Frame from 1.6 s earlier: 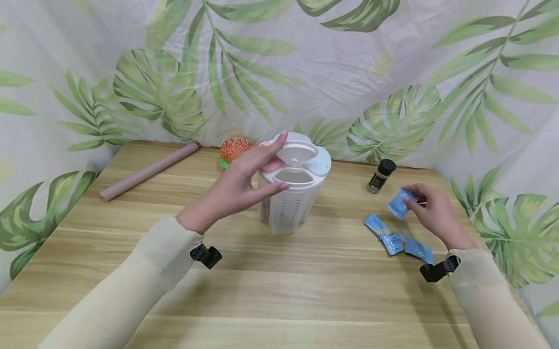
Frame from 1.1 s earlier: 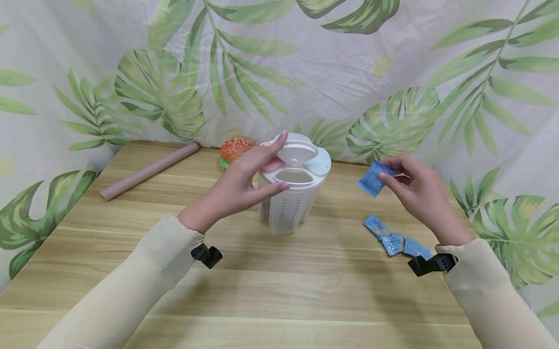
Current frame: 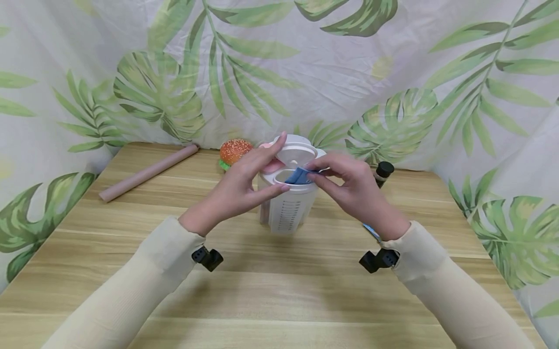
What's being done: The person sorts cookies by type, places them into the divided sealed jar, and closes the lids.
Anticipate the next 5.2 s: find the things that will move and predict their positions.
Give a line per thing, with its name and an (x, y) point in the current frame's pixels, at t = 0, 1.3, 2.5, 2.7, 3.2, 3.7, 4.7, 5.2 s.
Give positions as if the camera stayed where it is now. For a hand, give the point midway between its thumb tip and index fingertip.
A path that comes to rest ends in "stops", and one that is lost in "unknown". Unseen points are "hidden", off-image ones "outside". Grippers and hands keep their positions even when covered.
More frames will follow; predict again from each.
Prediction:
blue cookie packet: (300, 176) (290, 202) (283, 218) stops
blue cookie packet: (370, 231) (370, 231) (370, 231) (370, 231) (373, 226) (375, 227) (366, 200) (349, 175)
right hand: (298, 176) (291, 187) (361, 200) (362, 211) (357, 220) (358, 221) (355, 193) (346, 170)

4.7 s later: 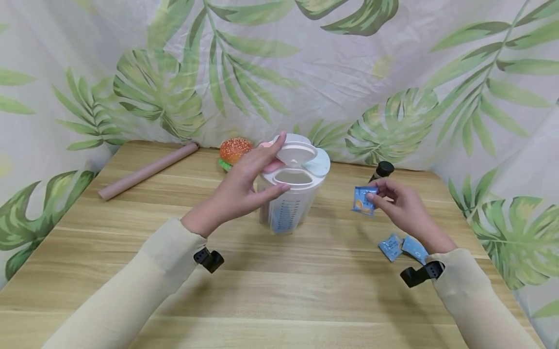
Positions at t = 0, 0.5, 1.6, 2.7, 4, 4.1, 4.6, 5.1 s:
blue cookie packet: (365, 200) (349, 175) (299, 178) (296, 185) hidden hidden hidden hidden
right hand: (355, 192) (345, 170) (297, 178) (296, 185) (365, 196) (374, 202) (399, 237) (401, 243)

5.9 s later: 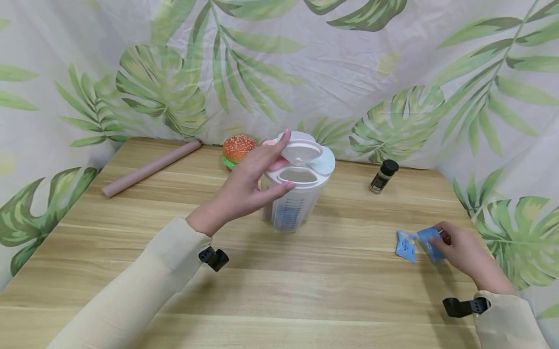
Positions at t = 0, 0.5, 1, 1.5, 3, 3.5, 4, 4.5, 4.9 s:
blue cookie packet: (431, 242) (401, 213) (365, 181) (335, 159) (293, 196) (293, 199) hidden hidden hidden
right hand: (416, 233) (387, 205) (360, 175) (336, 156) (293, 187) (293, 187) (305, 180) (353, 197) (385, 221)

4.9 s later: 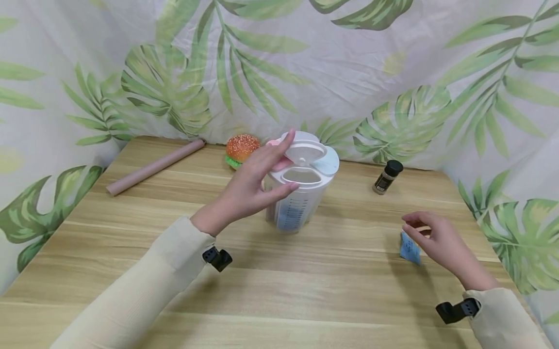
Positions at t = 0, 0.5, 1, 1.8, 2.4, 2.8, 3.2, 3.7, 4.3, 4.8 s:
blue cookie packet: (410, 248) (409, 247) (410, 247) (413, 245) (402, 222) (378, 195) (354, 167) (318, 164) (302, 177) (300, 184)
right hand: (389, 222) (400, 239) (401, 242) (405, 237) (394, 214) (373, 189) (352, 162) (321, 161) (304, 177) (303, 183)

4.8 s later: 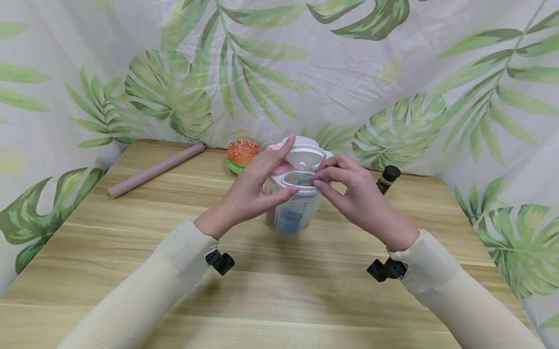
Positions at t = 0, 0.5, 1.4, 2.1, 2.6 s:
white hinged jar lid flap: (305, 158) (305, 158) (304, 158) (302, 167) (303, 176)
left hand: (285, 163) (285, 163) (285, 157) (282, 172) (281, 179)
right hand: (304, 185) (305, 179) (306, 156) (306, 176) (307, 186)

